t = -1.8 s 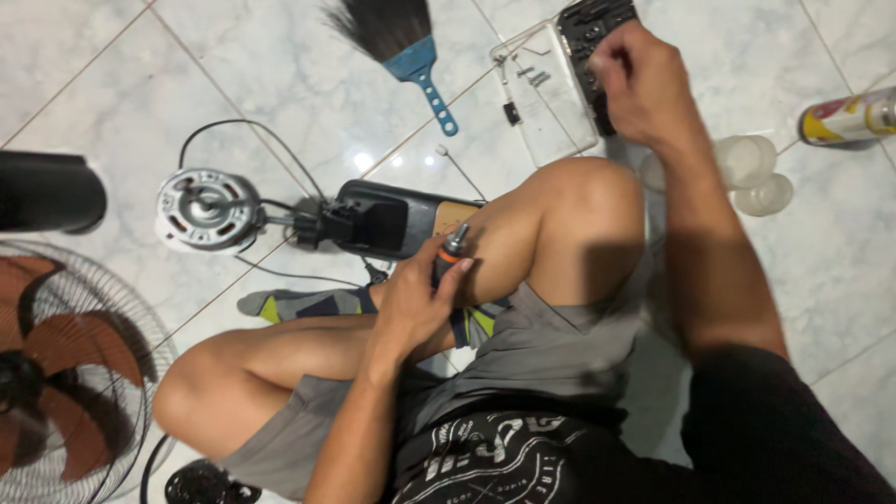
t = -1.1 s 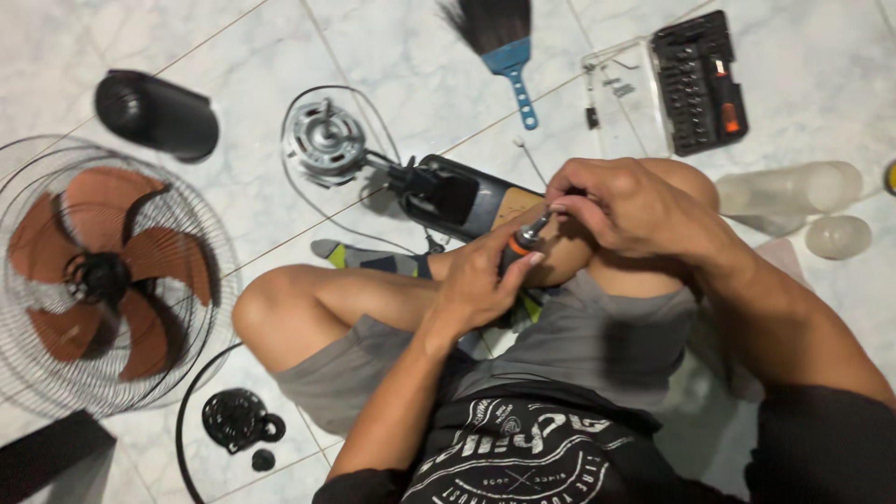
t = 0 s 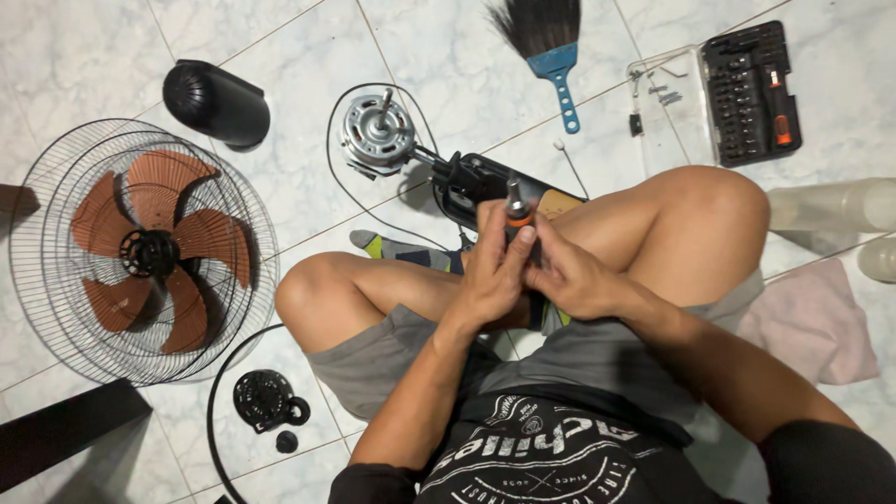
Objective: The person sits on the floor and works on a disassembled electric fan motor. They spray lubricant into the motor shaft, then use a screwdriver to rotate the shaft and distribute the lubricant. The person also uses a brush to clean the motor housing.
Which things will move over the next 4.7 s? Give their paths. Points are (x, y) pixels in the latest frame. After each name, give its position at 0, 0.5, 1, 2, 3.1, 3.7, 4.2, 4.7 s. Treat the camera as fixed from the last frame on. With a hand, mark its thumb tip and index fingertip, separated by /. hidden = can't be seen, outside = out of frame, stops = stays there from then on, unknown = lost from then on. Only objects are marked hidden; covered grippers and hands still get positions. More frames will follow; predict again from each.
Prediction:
black and orange ratchet screwdriver: (519, 217) (467, 168) (463, 172) stops
left hand: (529, 228)/(517, 201) (390, 156)/(345, 90) (401, 158)/(373, 102) (398, 162)/(372, 103) (392, 139)/(372, 109) stops
right hand: (519, 271)/(514, 202) (479, 178)/(470, 172) (483, 173)/(471, 173) (481, 173)/(471, 178) (466, 195)/(465, 165) (468, 196)/(465, 168) (475, 174)/(477, 175) (462, 189)/(476, 176)

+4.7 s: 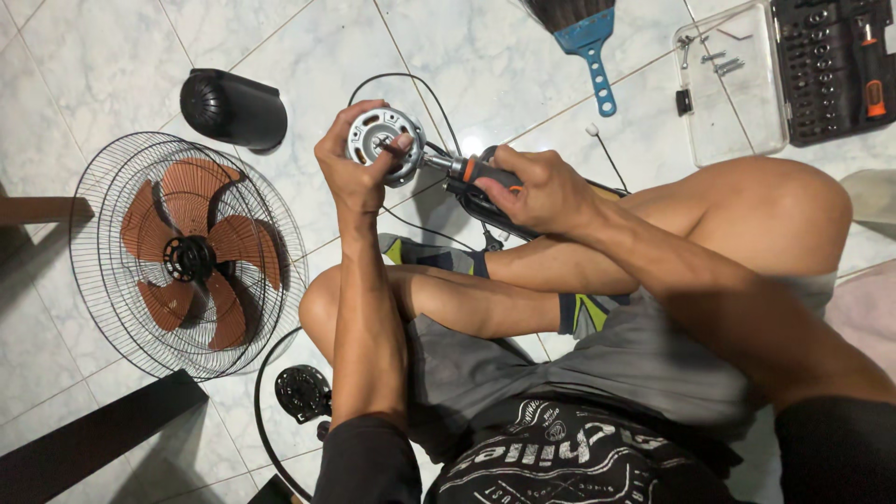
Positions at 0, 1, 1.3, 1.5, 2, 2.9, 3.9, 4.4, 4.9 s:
right hand: (483, 186)/(498, 172) (495, 197)/(504, 175) (507, 173)/(518, 164) (519, 165)/(522, 184) (500, 181)/(515, 162) (518, 151)/(517, 168) (499, 185)/(516, 167) (504, 180)/(519, 164) (501, 189)/(522, 149)

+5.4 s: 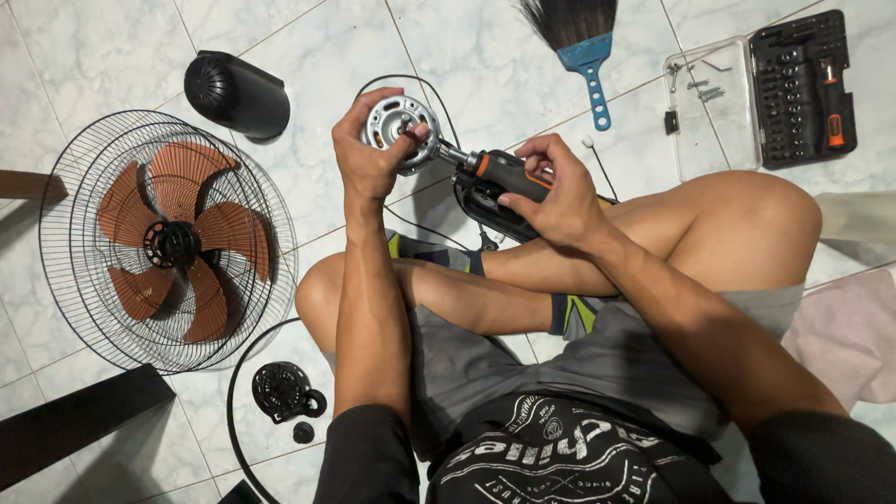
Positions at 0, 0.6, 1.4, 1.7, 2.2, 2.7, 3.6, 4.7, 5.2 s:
black and orange ratchet screwdriver: (494, 169) (531, 159) (469, 132) (469, 134) (475, 125) (509, 92) outside outside outside
silver fan motor: (399, 130) (402, 131) (408, 128) (407, 127) (408, 128) (409, 128) (403, 147) stops
blue brush with black bristles: (585, 52) (585, 52) (585, 52) (585, 52) (585, 52) (585, 52) (585, 52) (559, 39) (564, 43)
left hand: (419, 129)/(401, 95) (420, 128)/(403, 96) (428, 125)/(409, 91) (428, 125)/(409, 91) (428, 125)/(410, 91) (430, 125)/(410, 92) (421, 149)/(403, 112) (426, 154)/(405, 116) (419, 149)/(402, 112)
right hand: (508, 196)/(522, 157) (511, 183)/(524, 157) (449, 142)/(471, 133) (450, 145)/(468, 132) (448, 148)/(463, 130) (478, 118)/(490, 95) outside outside outside

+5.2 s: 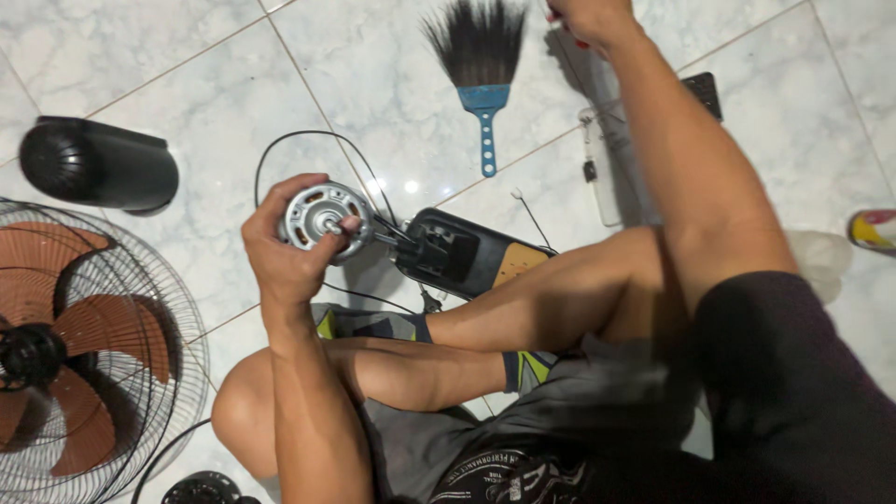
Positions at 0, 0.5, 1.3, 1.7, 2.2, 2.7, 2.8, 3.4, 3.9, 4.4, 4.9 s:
black and orange ratchet screwdriver: (514, 30) (605, 51) (607, 51) (661, 24) (444, 239) (436, 237) (434, 236) (430, 235) stops
silver fan motor: (326, 221) (319, 219) (323, 216) (328, 202) (332, 195) (329, 197) stops
left hand: (346, 220)/(322, 180) (342, 215)/(315, 179) (343, 214)/(319, 178) (352, 204)/(327, 167) (354, 194)/(328, 158) (351, 192)/(326, 163) (350, 193)/(326, 164) (346, 195)/(326, 163) (348, 194)/(326, 165) (346, 195)/(325, 166) (356, 213)/(325, 164)
right hand: (548, 3)/(557, 20) (591, 76)/(610, 61) (580, 78)/(611, 69) (642, 61)/(635, 34) (462, 250)/(461, 243) (455, 240)/(452, 241) (455, 237)/(450, 239) (451, 230)/(446, 236) (435, 250)/(445, 238) (447, 245)/(446, 229) (439, 257)/(450, 234)

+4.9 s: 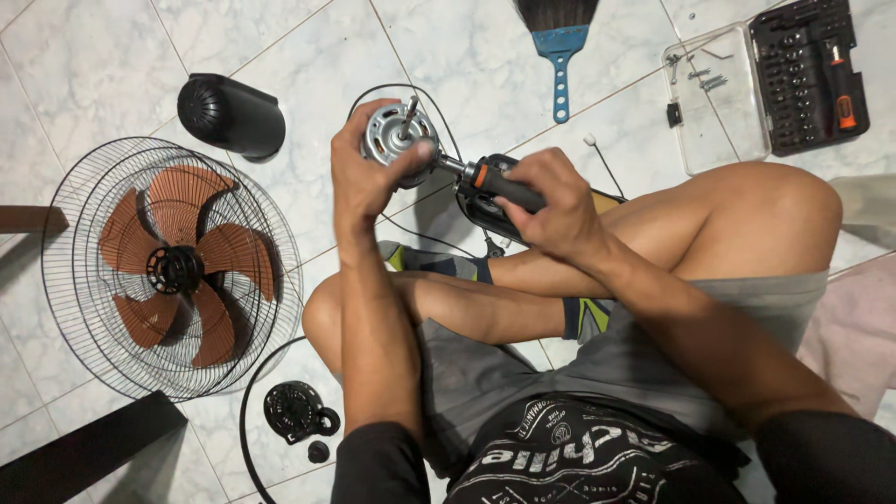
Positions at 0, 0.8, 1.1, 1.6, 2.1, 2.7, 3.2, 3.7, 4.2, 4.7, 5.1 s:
black and orange ratchet screwdriver: (491, 181) (501, 170) (499, 175) (498, 182) (503, 172) (502, 176) (498, 179) (497, 182) (500, 184) (536, 166) (484, 141)
left hand: (427, 153)/(402, 107) (431, 174)/(403, 105) (431, 172)/(402, 107) (430, 172)/(403, 105) (433, 169)/(404, 105) (431, 168)/(403, 105) (435, 166)/(404, 104) stops
right hand: (503, 200)/(515, 175) (509, 188)/(528, 170) (530, 174)/(534, 184) (528, 173)/(523, 203) (521, 173)/(530, 171) (526, 177)/(525, 181) (508, 198)/(520, 183) (513, 188)/(526, 185) (518, 181)/(520, 194) (518, 196)/(521, 180) (458, 156)/(475, 148)

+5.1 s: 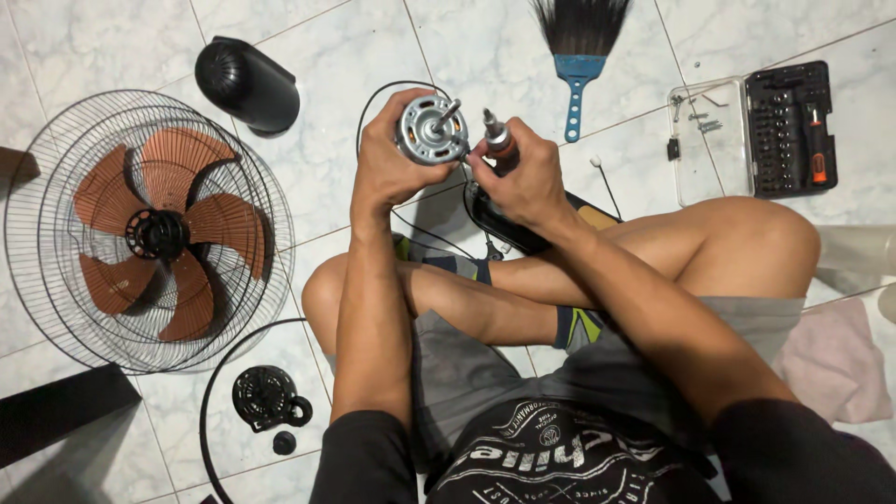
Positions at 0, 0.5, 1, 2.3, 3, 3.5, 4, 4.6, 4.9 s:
black and orange ratchet screwdriver: (501, 146) (504, 145) (501, 163) (527, 176) (515, 173) (512, 173) stops
left hand: (454, 160)/(434, 97) (461, 162)/(440, 92) (466, 162)/(441, 90) (461, 142)/(431, 99) (457, 136)/(429, 107) (449, 139)/(424, 108) stops
right hand: (475, 157)/(492, 151) (476, 152)/(494, 145) (477, 156)/(492, 153) (540, 182)/(525, 171) (534, 171)/(516, 171) (535, 165)/(518, 175) (533, 167)/(515, 174) (516, 188)/(523, 162) (527, 172)/(519, 187)

